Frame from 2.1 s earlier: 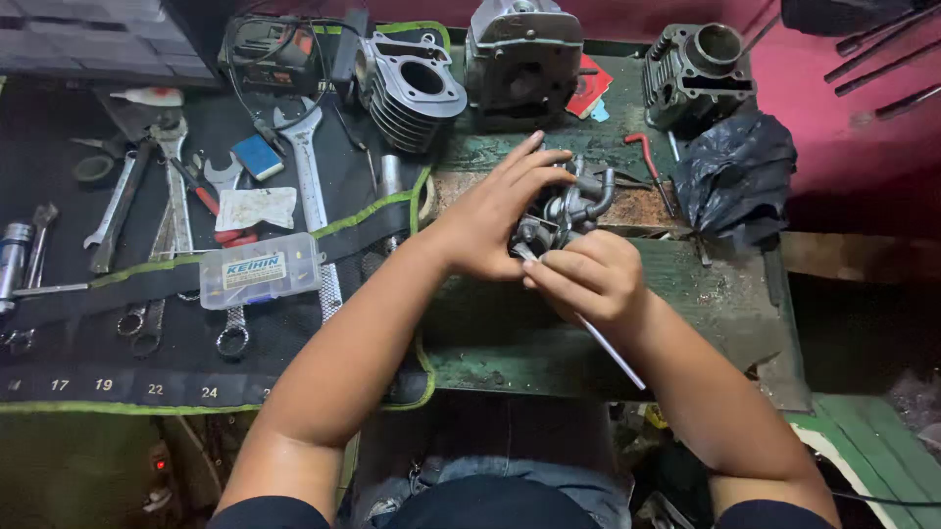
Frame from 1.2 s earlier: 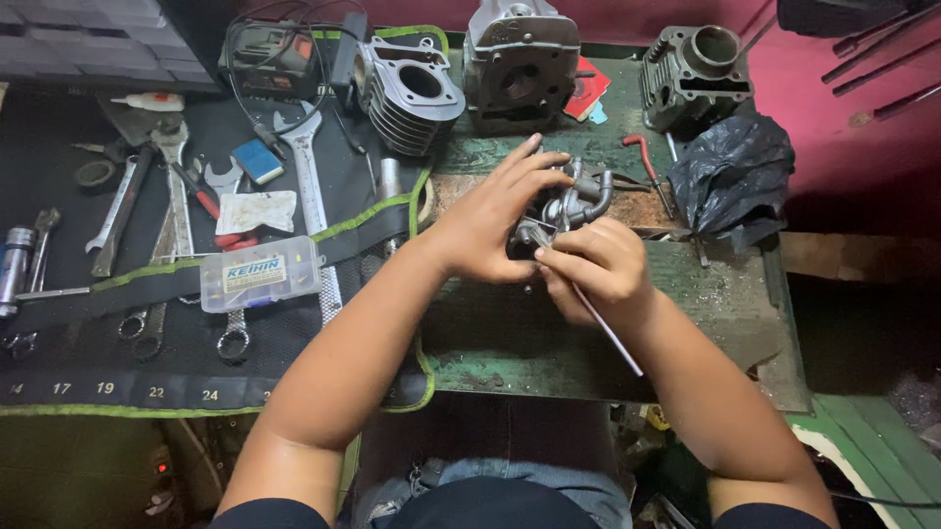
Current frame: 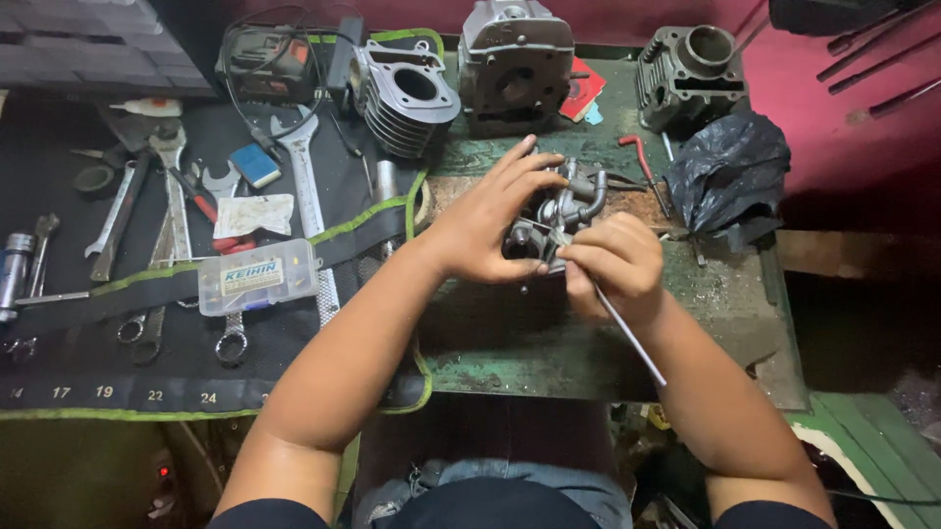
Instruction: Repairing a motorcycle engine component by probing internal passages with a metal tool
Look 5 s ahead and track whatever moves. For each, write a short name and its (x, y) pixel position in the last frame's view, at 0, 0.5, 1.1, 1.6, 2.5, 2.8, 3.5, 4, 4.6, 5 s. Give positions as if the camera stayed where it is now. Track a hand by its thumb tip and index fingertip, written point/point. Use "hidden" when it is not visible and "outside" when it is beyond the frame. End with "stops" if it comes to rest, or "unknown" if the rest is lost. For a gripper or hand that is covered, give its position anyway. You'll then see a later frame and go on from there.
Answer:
thin long-handled brush tool: (609, 307) (633, 299) (610, 291) (607, 286) (664, 284) (654, 280) (651, 279) (650, 283) (669, 270) (665, 274)
left hand: (545, 279)/(564, 187) (551, 273)/(558, 191) (547, 269)/(555, 196) (551, 270)/(559, 196) (556, 266)/(556, 166) (552, 264)/(555, 170) (555, 263)/(555, 172) (551, 262)/(554, 175) (548, 260)/(547, 179) (551, 254)/(547, 183)
right hand: (567, 261)/(561, 254) (590, 250)/(583, 248) (557, 257)/(557, 247) (548, 253)/(552, 240) (638, 248)/(601, 253) (610, 237)/(594, 262) (610, 238)/(589, 255) (604, 242)/(585, 261) (635, 228)/(613, 234) (633, 240)/(604, 239)

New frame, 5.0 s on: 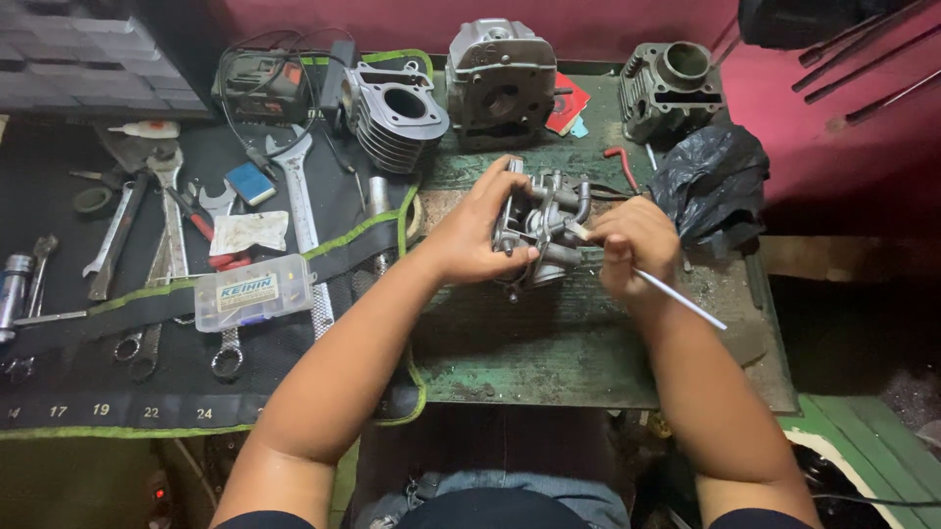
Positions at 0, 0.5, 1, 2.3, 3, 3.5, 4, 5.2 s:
silver metal engine component: (541, 228) (541, 228) (537, 230) (513, 218) (521, 231) (520, 238) (516, 241) (504, 237)
thin long-handled brush tool: (645, 276) (649, 274) (637, 275) (642, 265) (629, 275) (660, 265) (657, 263) (652, 272)
left hand: (538, 260)/(532, 191) (534, 258)/(530, 192) (527, 254)/(526, 195) (489, 207)/(493, 146) (493, 213)/(510, 160) (489, 220)/(516, 165) (496, 214)/(515, 171) (493, 187)/(493, 170)
right hand: (614, 244)/(587, 244) (617, 234)/(592, 241) (609, 253)/(584, 237) (614, 218)/(607, 218) (585, 230)/(590, 227) (618, 220)/(610, 220) (603, 228)/(592, 232) (599, 241)/(581, 246)

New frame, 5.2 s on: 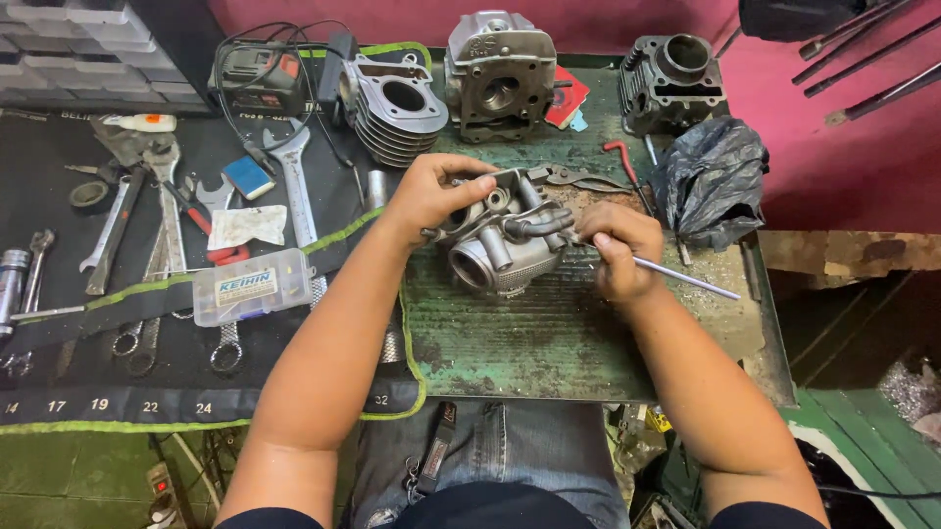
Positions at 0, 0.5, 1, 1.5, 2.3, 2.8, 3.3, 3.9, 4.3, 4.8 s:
silver metal engine component: (503, 232) (500, 228) (510, 219) (522, 227) (513, 234) (527, 227) (524, 223) (508, 218) (512, 227) (518, 230)
thin long-handled brush tool: (651, 266) (640, 266) (628, 260) (628, 258) (614, 263) (612, 258) (621, 249) (640, 257) (611, 251) (613, 246)
left hand: (491, 182)/(491, 165) (484, 179)/(485, 170) (480, 156)/(482, 154) (487, 159)/(498, 150) (492, 178)/(502, 159) (521, 293)/(527, 183) (515, 229)/(499, 194) (497, 199)/(482, 177) (503, 206)/(488, 186) (505, 191)/(493, 187)
right hand: (598, 235)/(580, 241) (597, 230)/(578, 237) (603, 228)/(577, 214) (597, 214)/(587, 203) (567, 224)/(563, 214) (564, 216)/(563, 204) (581, 204)/(577, 195) (595, 212)/(589, 206) (582, 203)/(566, 184) (583, 194)/(570, 180)

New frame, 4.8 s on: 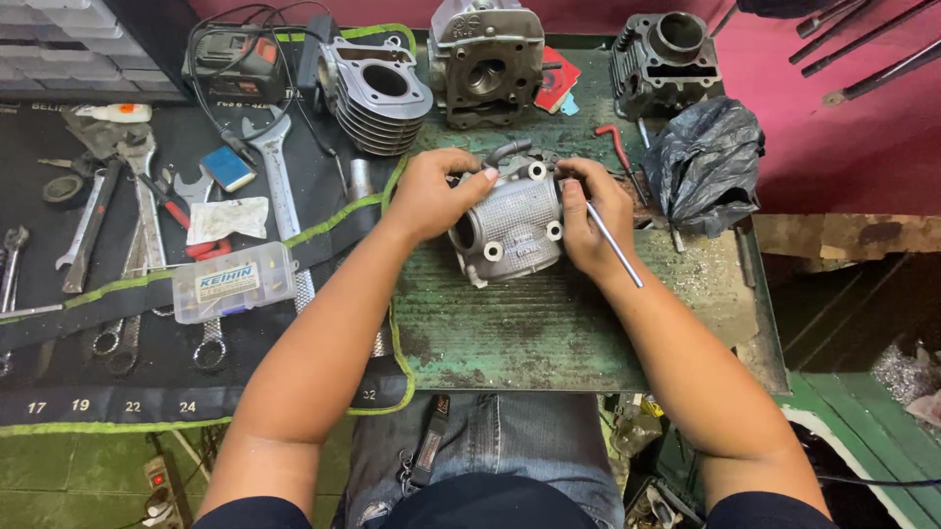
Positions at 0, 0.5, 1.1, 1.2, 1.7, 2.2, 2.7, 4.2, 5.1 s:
silver metal engine component: (506, 217) (501, 215) (502, 215) (501, 214) (506, 214) (505, 211) (507, 196) stops
thin long-handled brush tool: (604, 232) (588, 224) (604, 215) (608, 213) (640, 218) (623, 212) (628, 195) (622, 220) (626, 212)
left hand: (492, 177)/(480, 173) (480, 160)/(474, 180) (497, 194)/(463, 184) (499, 192)/(463, 185) (499, 286)/(520, 177) (504, 270)/(513, 172) (521, 251)/(509, 147) (519, 256)/(521, 158) (522, 256)/(522, 154)
right hand: (572, 178)/(559, 164) (559, 179)/(545, 165) (571, 176)/(567, 163) (578, 171)/(571, 164) (584, 177)/(566, 186) (563, 195)/(566, 190) (550, 201)/(558, 214) (549, 203)/(555, 213) (551, 204)/(561, 210)

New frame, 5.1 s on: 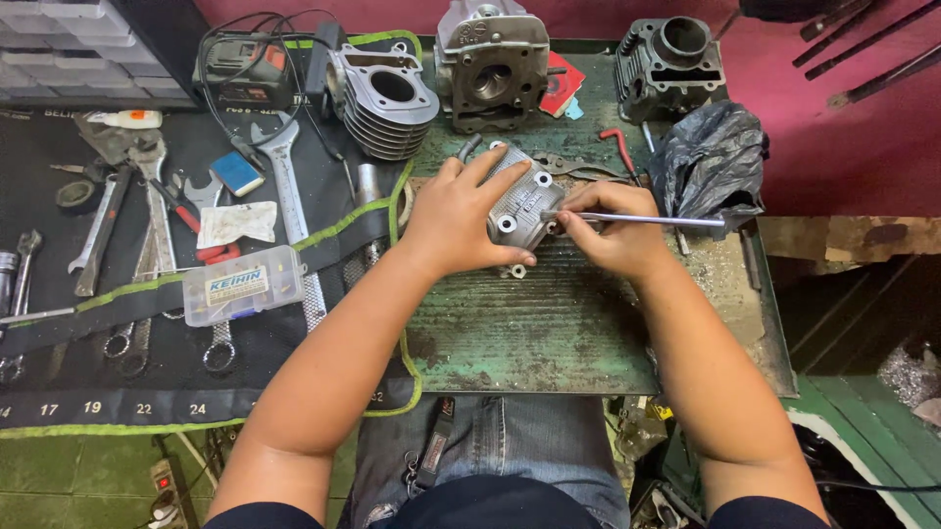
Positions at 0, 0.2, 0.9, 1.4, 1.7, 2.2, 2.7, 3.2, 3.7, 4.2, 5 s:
thin long-handled brush tool: (632, 219) (622, 236) (601, 279) (600, 279) (594, 285) (623, 243) (603, 267) (586, 287) (588, 294) (578, 301) (582, 300)
left hand: (528, 262)/(528, 162) (530, 263)/(529, 164) (514, 283)/(537, 173) (507, 286)/(537, 173) (508, 283)/(535, 178) (515, 280)/(532, 176) (515, 278)/(534, 174) (517, 277)/(534, 174) (517, 272)/(534, 173) (513, 268)/(533, 169) (518, 274)/(533, 172)
right hand: (557, 211)/(568, 217) (547, 234)/(554, 236) (548, 245)/(550, 247) (552, 239)/(554, 246) (547, 241)/(553, 248) (557, 209)/(562, 208) (554, 225)/(556, 223) (548, 243)/(547, 244) (548, 253)/(545, 252) (538, 257)/(532, 256) (546, 260)/(537, 248)

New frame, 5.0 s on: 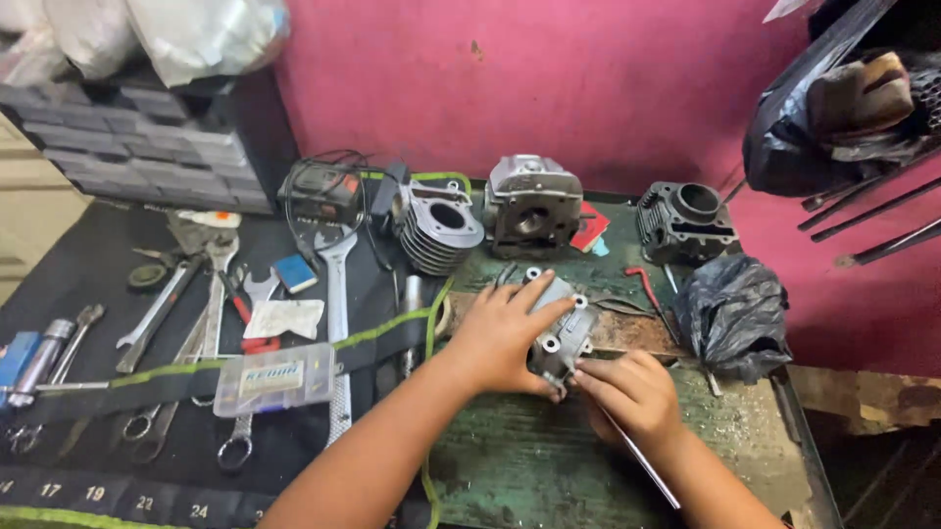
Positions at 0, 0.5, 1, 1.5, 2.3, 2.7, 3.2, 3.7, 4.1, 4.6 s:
thin long-handled brush tool: (622, 435) (611, 434) (626, 436) (638, 427) (625, 444) (627, 435) (633, 438) (631, 432) (616, 435) (601, 441)
right hand: (585, 389)/(577, 376) (576, 399)/(569, 383) (579, 387)/(578, 380) (589, 376)/(590, 368) (581, 397)/(577, 385) (585, 392)/(577, 380) (588, 388)/(586, 378) (593, 387)/(584, 375) (577, 392)/(574, 372) (566, 393)/(565, 383)

